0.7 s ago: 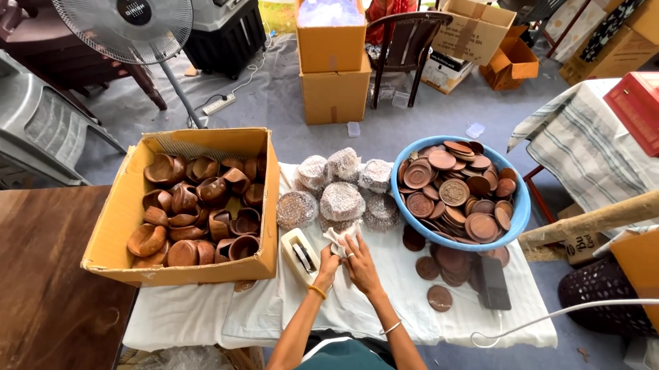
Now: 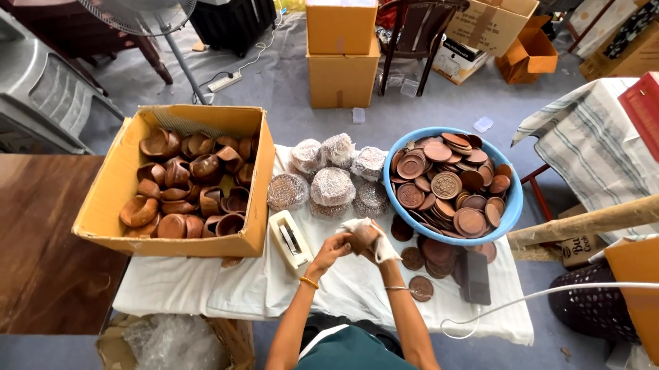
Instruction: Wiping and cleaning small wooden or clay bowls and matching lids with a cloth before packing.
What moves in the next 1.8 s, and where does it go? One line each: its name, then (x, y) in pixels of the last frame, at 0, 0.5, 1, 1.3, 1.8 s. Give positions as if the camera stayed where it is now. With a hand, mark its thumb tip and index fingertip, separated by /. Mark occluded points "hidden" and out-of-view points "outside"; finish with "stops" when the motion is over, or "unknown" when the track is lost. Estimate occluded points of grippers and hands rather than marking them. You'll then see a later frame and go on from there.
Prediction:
small brown wooden bowl: (361, 237) (359, 219) (361, 239) (359, 239) (348, 228)
white wiping cloth: (377, 239) (358, 236) (373, 248) (354, 265) (417, 231)
left hand: (351, 244)/(356, 235) (354, 233)/(355, 223) (345, 240)/(354, 234) (344, 241)/(367, 243) (331, 222)/(355, 220)
right hand: (373, 219)/(356, 225) (368, 223)/(373, 214) (387, 223)/(375, 225) (358, 242)/(363, 242) (418, 227)/(439, 227)

